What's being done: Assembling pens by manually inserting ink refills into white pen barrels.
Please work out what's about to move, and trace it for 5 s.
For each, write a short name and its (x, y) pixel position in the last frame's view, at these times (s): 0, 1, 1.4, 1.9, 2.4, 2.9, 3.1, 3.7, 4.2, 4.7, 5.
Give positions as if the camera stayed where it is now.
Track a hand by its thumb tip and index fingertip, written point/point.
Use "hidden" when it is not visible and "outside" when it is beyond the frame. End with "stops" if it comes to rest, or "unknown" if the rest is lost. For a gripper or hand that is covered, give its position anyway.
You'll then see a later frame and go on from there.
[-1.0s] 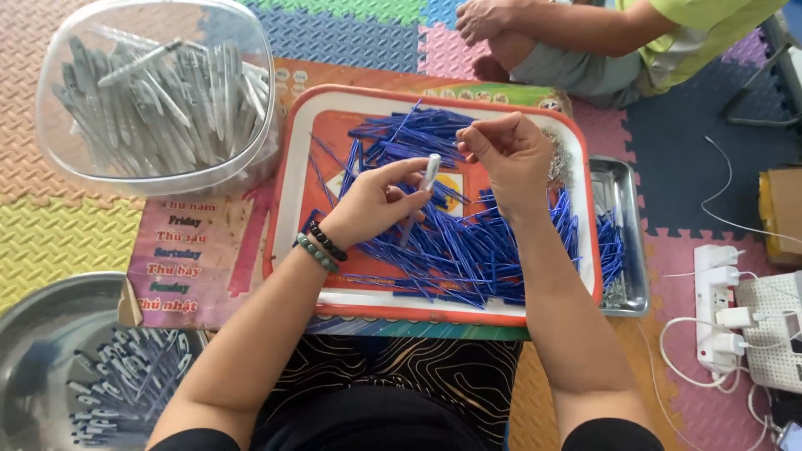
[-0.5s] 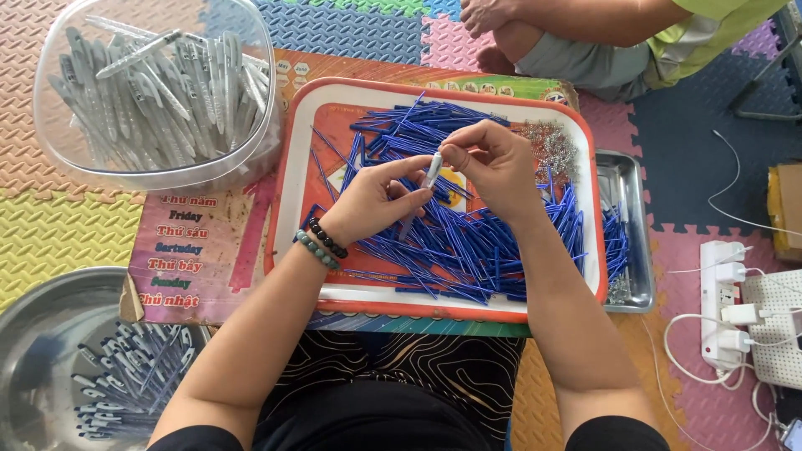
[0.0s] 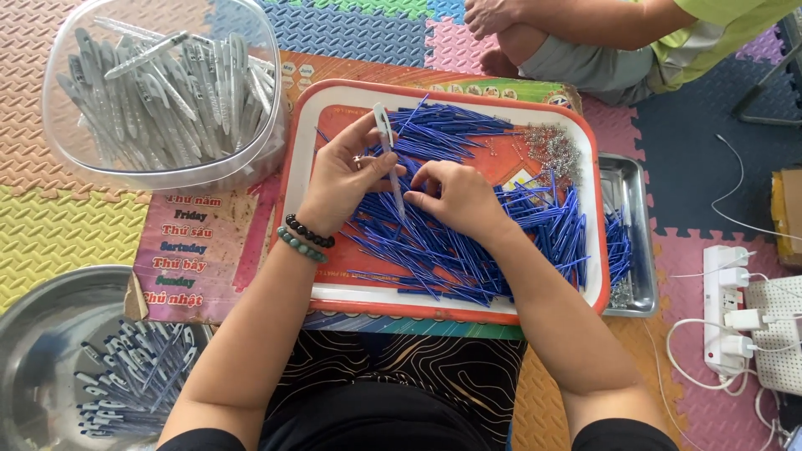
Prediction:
translucent white pen barrel: (390, 160) (410, 194) (409, 194) (399, 175) (379, 157) (401, 189) (404, 189) (401, 185) (401, 182) stops
short dark blue pen plunger: hidden hidden hidden hidden hidden (463, 139) (461, 141) (454, 145) (453, 147) (453, 146) (446, 152)
left hand: (391, 154)/(380, 110) (411, 193)/(429, 163) (408, 190)/(429, 161) (396, 169)/(407, 136) (371, 147)/(352, 88) (404, 185)/(419, 147) (405, 189)/(424, 155) (403, 183)/(423, 154) (406, 179)/(424, 153) stops
right hand: (413, 197)/(418, 189) (502, 116)/(524, 90) (500, 116)/(522, 91) (441, 151)/(432, 121) (409, 202)/(402, 179) (464, 136)/(469, 108) (472, 129)/(476, 112) (468, 130)/(466, 126) (462, 135)/(461, 130) (464, 135)/(461, 136) (448, 144)/(449, 148)

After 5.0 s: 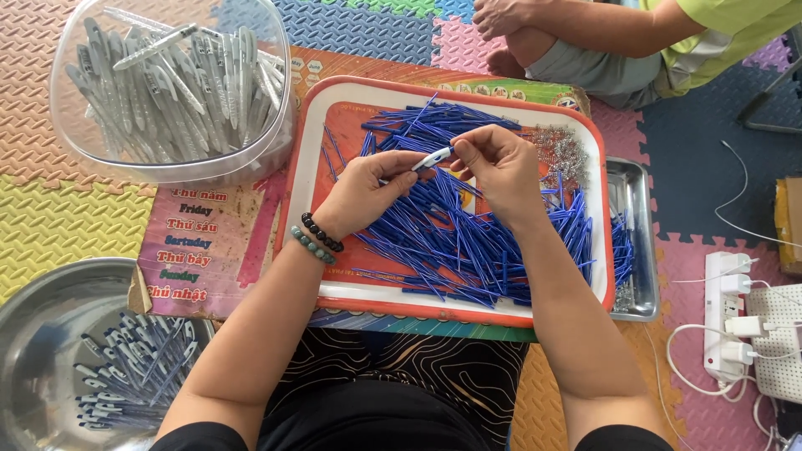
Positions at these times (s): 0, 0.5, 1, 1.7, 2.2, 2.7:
translucent white pen barrel: (407, 175) (409, 175) (410, 176) (251, 221) (264, 236) (264, 236)
left hand: (412, 175)/(427, 155) (413, 176)/(426, 156) (411, 177)/(427, 159) (256, 233)/(252, 213) (219, 126)/(220, 130) (226, 82)/(223, 77)
right hand: (454, 143)/(455, 146) (453, 143)/(456, 155) (455, 145)/(452, 145) (507, 143)/(510, 142) (504, 150)/(510, 148) (509, 139)/(508, 124)

